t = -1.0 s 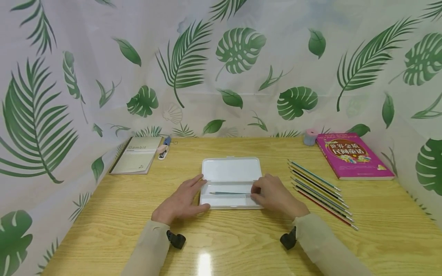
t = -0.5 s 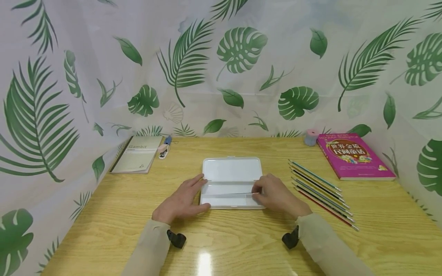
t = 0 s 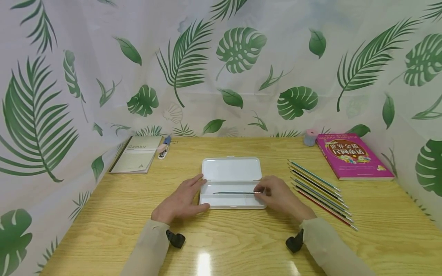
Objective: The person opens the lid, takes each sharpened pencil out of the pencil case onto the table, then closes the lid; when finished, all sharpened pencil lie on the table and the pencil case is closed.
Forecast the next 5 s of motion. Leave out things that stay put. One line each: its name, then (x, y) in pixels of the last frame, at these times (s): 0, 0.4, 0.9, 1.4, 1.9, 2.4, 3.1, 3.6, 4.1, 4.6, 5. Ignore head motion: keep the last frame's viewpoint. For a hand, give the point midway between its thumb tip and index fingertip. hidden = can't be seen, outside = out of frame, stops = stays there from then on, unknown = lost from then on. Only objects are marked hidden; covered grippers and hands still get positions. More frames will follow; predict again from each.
teal striped pencil: (238, 192) (243, 190) (253, 192) (292, 197) (319, 205) (321, 208) (323, 211) (322, 212) (322, 211) (340, 224) (340, 224)
right hand: (259, 190) (262, 188) (273, 190) (308, 199) (335, 210) (338, 212) (339, 219) (338, 219) (338, 218) (327, 205) (307, 194)

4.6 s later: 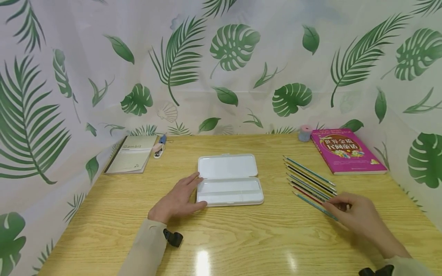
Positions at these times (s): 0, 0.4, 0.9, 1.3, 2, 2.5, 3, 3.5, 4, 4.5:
right hand: (322, 200) (302, 190) (273, 175) (261, 166) (255, 155) (254, 154) (257, 153) (258, 152) (261, 153) (265, 160)

